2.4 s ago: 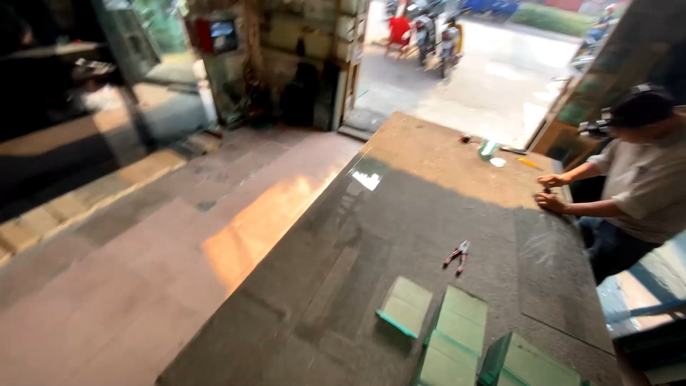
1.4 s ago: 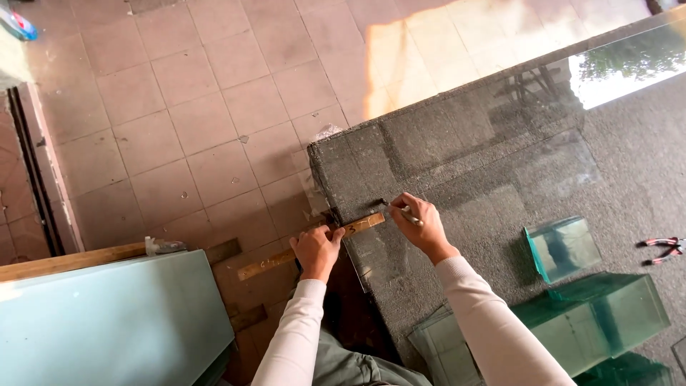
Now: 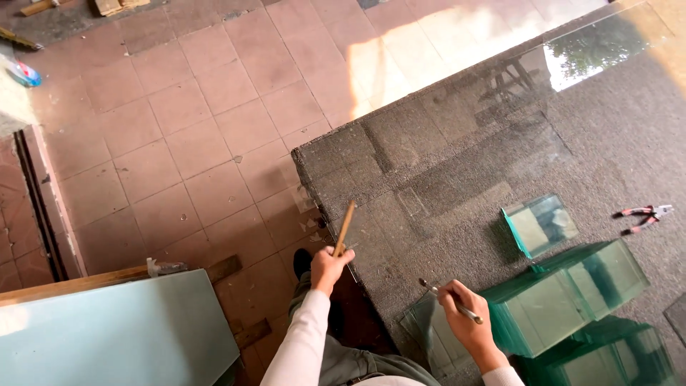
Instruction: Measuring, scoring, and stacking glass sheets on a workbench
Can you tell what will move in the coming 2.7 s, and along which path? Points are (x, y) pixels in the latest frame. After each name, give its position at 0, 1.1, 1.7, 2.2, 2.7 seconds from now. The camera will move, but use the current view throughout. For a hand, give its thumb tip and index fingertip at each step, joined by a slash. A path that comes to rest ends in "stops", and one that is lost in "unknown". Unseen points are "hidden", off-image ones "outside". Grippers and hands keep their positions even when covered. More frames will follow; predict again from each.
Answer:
wooden measuring stick: (337, 253) (343, 294) (301, 236) stops
pen-style glass cutter: (451, 301) (429, 296) (448, 249) (382, 191) (380, 198)
left hand: (353, 255)/(344, 261) (358, 302)/(349, 298) (328, 217)/(319, 228) stops
right hand: (442, 294)/(441, 299) (422, 309)/(420, 302) (428, 237)/(424, 247) (371, 190)/(374, 192) (370, 195)/(375, 198)

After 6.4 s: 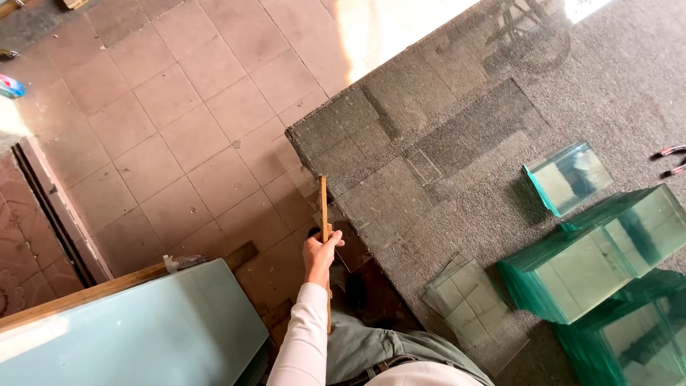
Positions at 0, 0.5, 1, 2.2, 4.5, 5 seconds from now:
wooden measuring stick: (326, 249) (320, 246) (311, 254) (368, 281) hidden hidden
pen-style glass cutter: hidden hidden hidden (483, 298) (276, 196) (448, 117)
left hand: (340, 233)/(337, 237) (334, 233)/(333, 237) (325, 235)/(326, 241) (387, 288)/(382, 286) unknown

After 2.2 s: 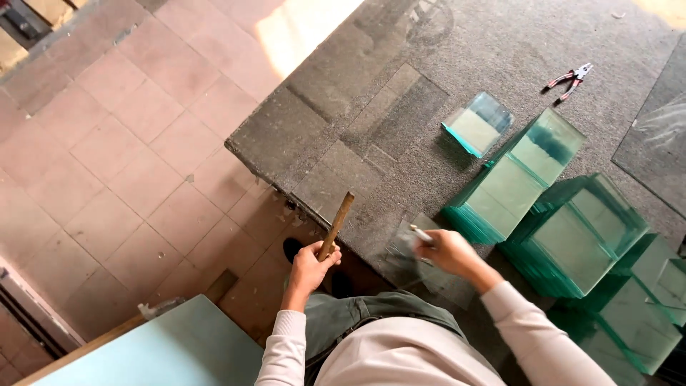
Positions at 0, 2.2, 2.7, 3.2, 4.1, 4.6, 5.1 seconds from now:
wooden measuring stick: (325, 252) hidden hidden (252, 314) (249, 226) stops
pen-style glass cutter: (426, 238) (229, 205) (357, 94) (399, 77) (294, 141) (318, 146) (313, 156)
clear glass strip: (370, 148) (370, 148) (370, 148) (363, 157) (338, 148) stops
right hand: (419, 255)/(422, 253) (219, 205)/(222, 195) (352, 89)/(347, 96) (386, 89)/(411, 71) (291, 131)/(286, 141) (307, 146)/(302, 149) (301, 160)/(296, 153)

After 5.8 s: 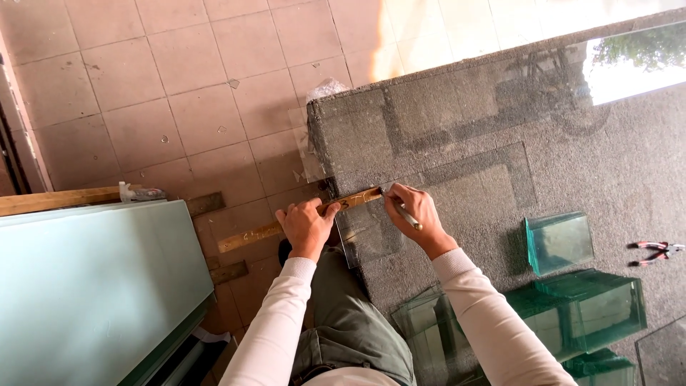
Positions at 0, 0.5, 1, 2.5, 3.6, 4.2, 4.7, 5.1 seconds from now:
wooden measuring stick: (300, 220) (324, 293) (315, 250) (297, 221) (317, 295) (326, 242) (318, 273) (319, 264)
pen-style glass cutter: (403, 211) (430, 281) (448, 336) (442, 217) (418, 298) (444, 335) (387, 311) (476, 355)
clear glass strip: (435, 204) (435, 204) (427, 211) (412, 210) (412, 210) (408, 218) (403, 217) (398, 217)
small clear glass piece: hidden hidden hidden hidden hidden hidden (368, 285) (442, 335)
left hand: (338, 205)/(322, 211) (368, 293)/(344, 286) (328, 247)/(326, 239) (333, 208)/(319, 215) (355, 279)/(337, 289) (343, 242)/(342, 238) (340, 291)/(339, 285) (335, 258)/(322, 270)
right hand: (387, 201)/(390, 204) (417, 274)/(419, 273) (439, 333)/(423, 332) (432, 199)/(418, 209) (403, 284)/(404, 287) (435, 331)/(417, 329) (370, 335)/(369, 319) (464, 366)/(463, 373)

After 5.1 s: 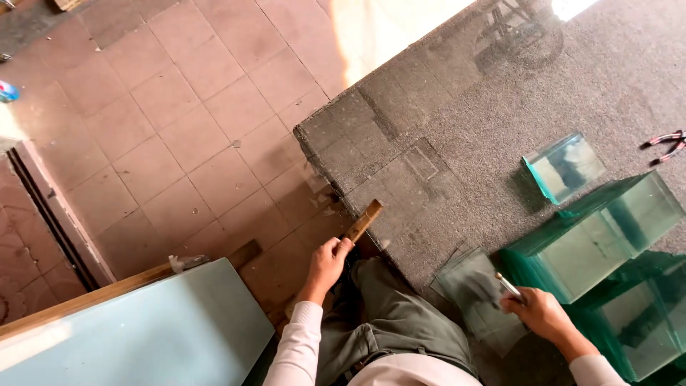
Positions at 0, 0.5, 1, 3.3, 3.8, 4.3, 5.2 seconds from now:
wooden measuring stick: (338, 251) (318, 222) (318, 218) hidden hidden hidden (316, 238)
pen-style glass cutter: (512, 289) (479, 240) (399, 167) hidden hidden (470, 197) (395, 191)
clear glass strip: (393, 191) (393, 191) (393, 191) hidden hidden hidden (380, 212)
left hand: (349, 240)/(343, 256) (343, 197)/(335, 213) (342, 196)/(335, 206) unknown
right hand: (504, 304)/(507, 311) (470, 225)/(465, 240) (387, 163)/(388, 167) unknown

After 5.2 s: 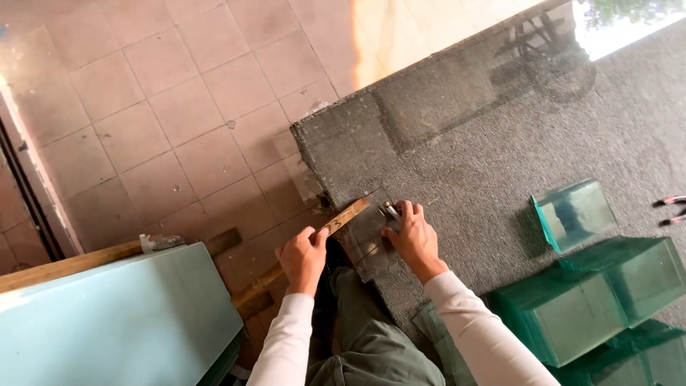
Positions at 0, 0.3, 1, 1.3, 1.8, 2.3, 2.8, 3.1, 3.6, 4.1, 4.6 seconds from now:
wooden measuring stick: (301, 252) (300, 244) (298, 239) (299, 238) (326, 296) (347, 270) (296, 287) (250, 323) (144, 346) (290, 358) outside
pen-style glass cutter: (394, 213) (429, 197) (401, 204) (388, 209) (423, 278) (418, 249) (415, 292) outside outside outside outside
clear glass strip: (375, 234) (370, 233) (370, 233) (370, 233) (370, 233) (368, 238) (355, 279) (366, 287) hidden hidden hidden
left hand: (326, 229)/(318, 236) (329, 224)/(320, 232) (327, 221)/(318, 230) (329, 220)/(320, 230) (358, 274)/(347, 291) (368, 268)/(357, 266) (324, 276)/(326, 284) (281, 322)/(284, 328) (175, 341)/(185, 341) (306, 381)/(306, 380) outside
right hand: (384, 233)/(399, 210) (423, 194)/(417, 199) (392, 195)/(386, 199) (376, 206)/(377, 205) (408, 265)/(413, 273) (422, 258)/(407, 236) (386, 293)/(401, 311) (351, 369)/outside outside outside outside

